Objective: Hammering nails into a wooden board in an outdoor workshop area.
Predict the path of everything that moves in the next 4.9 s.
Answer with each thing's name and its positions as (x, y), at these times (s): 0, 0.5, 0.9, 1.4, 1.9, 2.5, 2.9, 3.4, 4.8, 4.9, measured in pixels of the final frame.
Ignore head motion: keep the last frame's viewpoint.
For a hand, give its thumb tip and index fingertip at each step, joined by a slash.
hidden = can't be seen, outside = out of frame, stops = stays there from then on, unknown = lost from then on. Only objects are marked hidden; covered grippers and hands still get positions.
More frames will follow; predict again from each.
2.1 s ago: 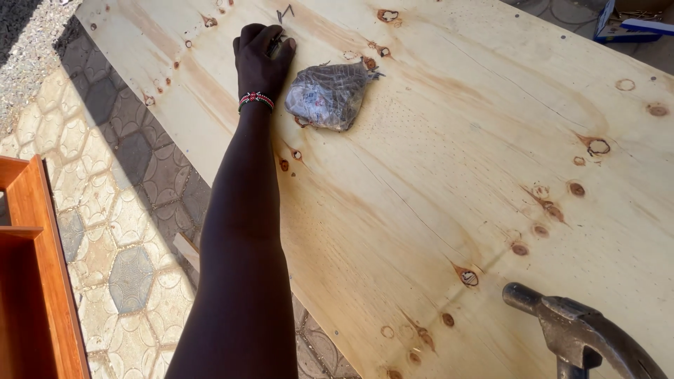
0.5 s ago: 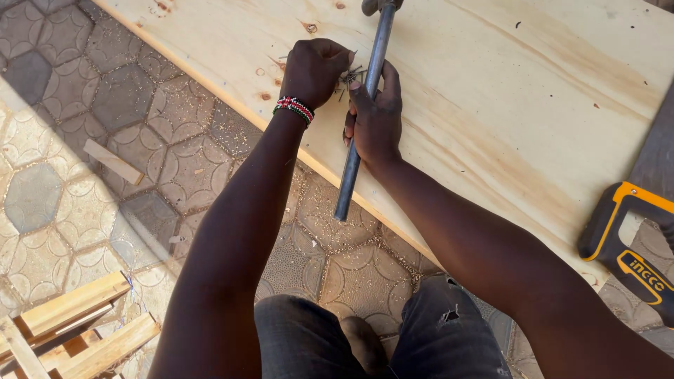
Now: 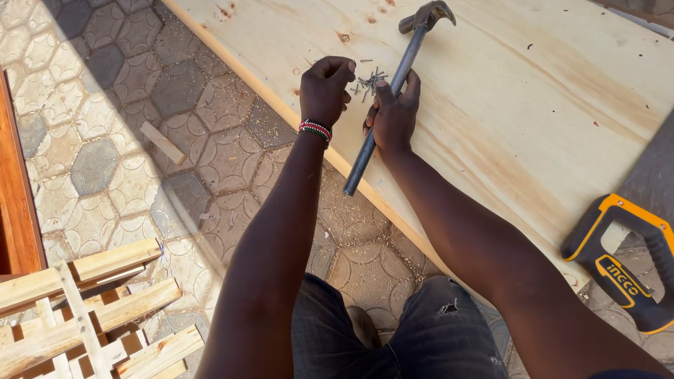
steel claw hammer: (399, 79) (446, 142) (522, 321) (521, 312) (491, 295) (476, 282) (516, 255) (482, 267) (506, 238) (511, 235)
small nail: (351, 67) (346, 182) (393, 202) (412, 215) stops
left hand: (352, 66)/(355, 71) (345, 183)/(346, 174) (393, 204)/(400, 198) (408, 217)/(414, 211) (412, 211)/(415, 203) (413, 211)/(416, 204) (407, 219)/(412, 186) (394, 228)/(411, 188) (370, 104)/(373, 90) (382, 101)/(374, 94)
right hand: (381, 82)/(389, 73) (429, 158)/(435, 114) (515, 349)/(506, 304) (511, 343)/(503, 295) (489, 323)/(489, 263) (475, 300)/(466, 249) (506, 316)/(530, 260) (481, 306)/(488, 253) (494, 260)/(507, 209) (498, 254)/(517, 204)

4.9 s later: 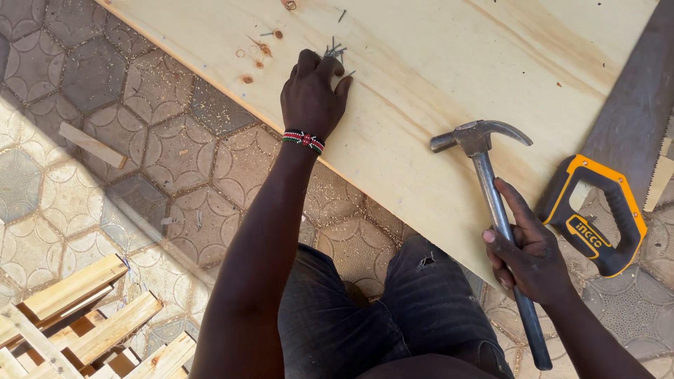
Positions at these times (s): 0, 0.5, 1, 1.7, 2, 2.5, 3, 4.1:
steel claw hammer: (496, 214) (500, 219) (508, 235) (549, 318) (533, 320) (513, 335) (516, 325) (552, 316)
small nail: hidden (367, 111) (394, 203) (442, 231) stops
left hand: (347, 80)/(338, 74) (362, 118)/(356, 119) (393, 211)/(394, 194) (444, 240)/(444, 229) (441, 230)/(442, 220) (445, 237)/(448, 231) (444, 238)/(447, 229) (423, 251)/(443, 215)
right hand: (486, 236)/(498, 181) (485, 236)/(500, 182) (490, 254)/(515, 202) (528, 338)/(564, 284) (519, 345)/(538, 289) (506, 356)/(502, 293) (512, 354)/(512, 293) (531, 370)/(568, 334)

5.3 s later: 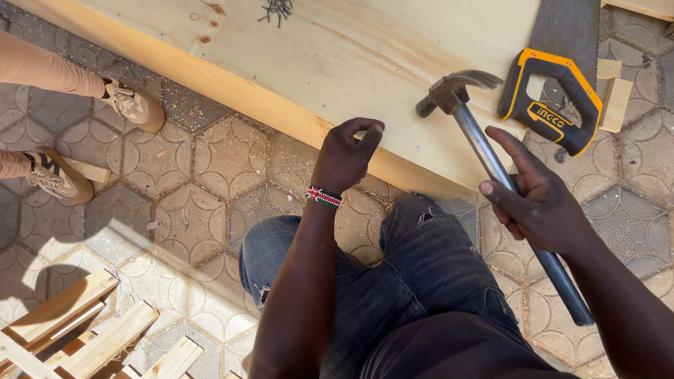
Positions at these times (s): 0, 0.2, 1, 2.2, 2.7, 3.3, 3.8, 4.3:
steel claw hammer: (493, 168) (481, 118) (494, 108) (571, 232) (554, 226) (542, 226) (549, 230) (585, 217)
small nail: hidden hidden (312, 46) (428, 167) (445, 163) (461, 167) (459, 166) (465, 165)
left hand: (379, 129)/(383, 135) (321, 81)/(324, 83) (310, 52)/(302, 54) (432, 166)/(432, 167) (447, 166)/(448, 158) (458, 170)/(458, 160) (461, 171)/(458, 161) (463, 171)/(464, 162)
right hand: (483, 185)/(487, 131) (466, 137)/(473, 84) (476, 133)/(494, 82) (552, 260)/(575, 196) (540, 262)/(554, 198) (535, 260)/(541, 202) (548, 263)/(550, 204) (579, 276)/(601, 219)

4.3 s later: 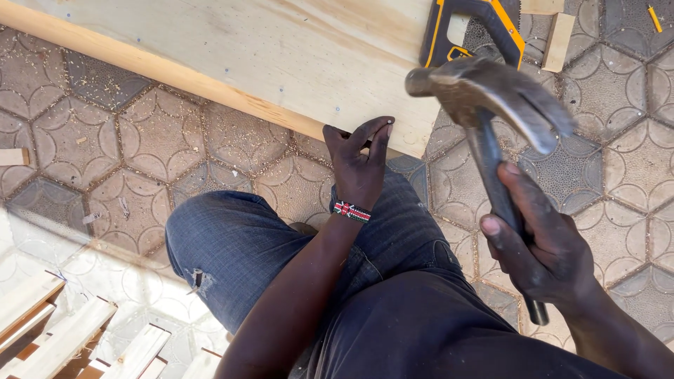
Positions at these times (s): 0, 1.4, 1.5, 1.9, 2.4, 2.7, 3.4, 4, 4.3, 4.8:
steel claw hammer: (495, 168) (517, 155) (521, 154) (519, 169) (477, 185) (465, 168) (436, 96) (380, 51) (375, 46) (375, 46)
left hand: (387, 129)/(387, 119) (381, 146)/(383, 110) (379, 147)/(382, 113) (354, 114)/(366, 136) (351, 111)/(381, 129) (362, 115)/(379, 134) (382, 128)/(386, 156) (355, 115)/(377, 149) (360, 116)/(374, 163) (366, 115)/(384, 151)
right hand: (490, 228)/(508, 169) (505, 227)/(537, 170) (509, 229)/(542, 170) (486, 227)/(517, 175) (455, 210)/(459, 213) (450, 184)/(449, 185) (409, 108)/(413, 88) (378, 43)/(372, 41) (469, 119)/(469, 122) (456, 152)/(400, 157)

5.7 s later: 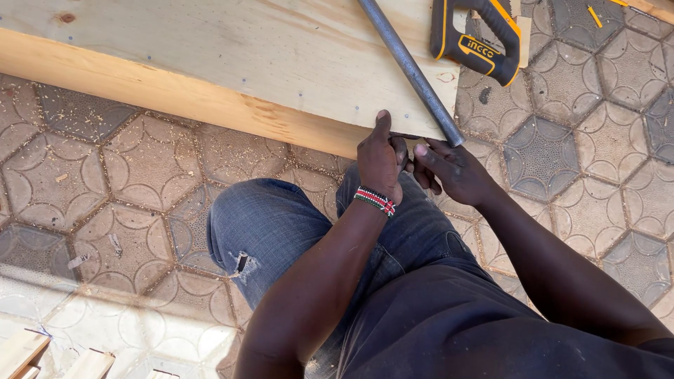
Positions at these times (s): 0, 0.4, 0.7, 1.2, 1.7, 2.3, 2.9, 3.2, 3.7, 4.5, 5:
steel claw hammer: (392, 42) (392, 42) (392, 42) (392, 42) (392, 42) (392, 42) (391, 43) (411, 44) (415, 60) (411, 60) (423, 59)
small nail: (406, 116) (406, 116) (406, 116) (406, 116) (406, 116) (406, 116) (411, 109) hidden hidden (399, 89) (371, 99)
left hand: (386, 109)/(406, 148) (388, 108)/(408, 148) (389, 107)/(410, 149) (387, 108)/(408, 149) (391, 108)/(413, 154) (413, 118)/(400, 99) (408, 112)/(406, 110) (408, 113)/(404, 112) (411, 115)/(409, 110) (399, 88)/(395, 87) (369, 100)/(372, 92)
right hand: (417, 150)/(411, 170) (421, 154)/(406, 140) (422, 147)/(413, 151) (425, 153)/(412, 136) (424, 148)/(406, 135) (494, 128)/(486, 124) (420, 119)/(420, 103) (421, 88)/(418, 79) (450, 138)/(449, 139) (441, 138)/(460, 150) (429, 85)/(427, 87)

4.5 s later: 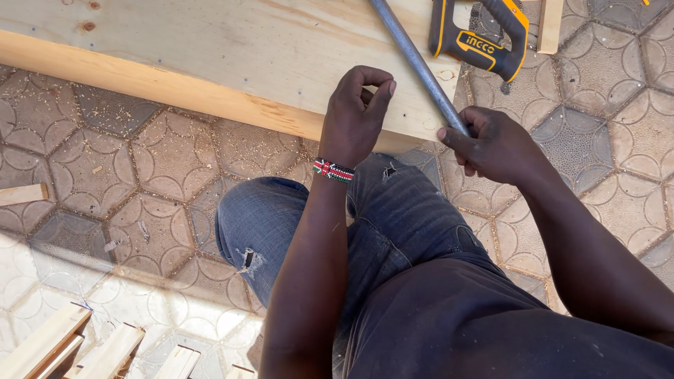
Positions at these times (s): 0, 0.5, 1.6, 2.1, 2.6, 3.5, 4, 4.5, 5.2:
steel claw hammer: (409, 53) (418, 53) (486, 161) (500, 156) (497, 149) (497, 148) (455, 111) (446, 137) (570, 92)
small nail: (394, 84) (365, 95) (407, 113) (408, 116) (405, 117) (405, 117) (405, 117) hidden hidden
black and yellow hand saw: (480, 23) (480, 23) (480, 23) (480, 23) (480, 23) (480, 23) (480, 23) (480, 23) outside
left hand: (390, 84)/(387, 82) (360, 96)/(363, 88) (405, 119)/(406, 116) (405, 119)/(409, 119) (376, 132)/(396, 70) (354, 127)/(366, 65) (313, 81)/(298, 57) (257, 54)/(241, 38) (456, 61)/(474, 25)
right hand: (438, 134)/(457, 146) (417, 81)/(417, 82) (491, 181)/(475, 176) (509, 183)/(492, 178) (502, 175)/(508, 190) (500, 176)/(518, 190) (458, 149)/(471, 154) (444, 157)/(456, 166) (536, 131)/(540, 149)

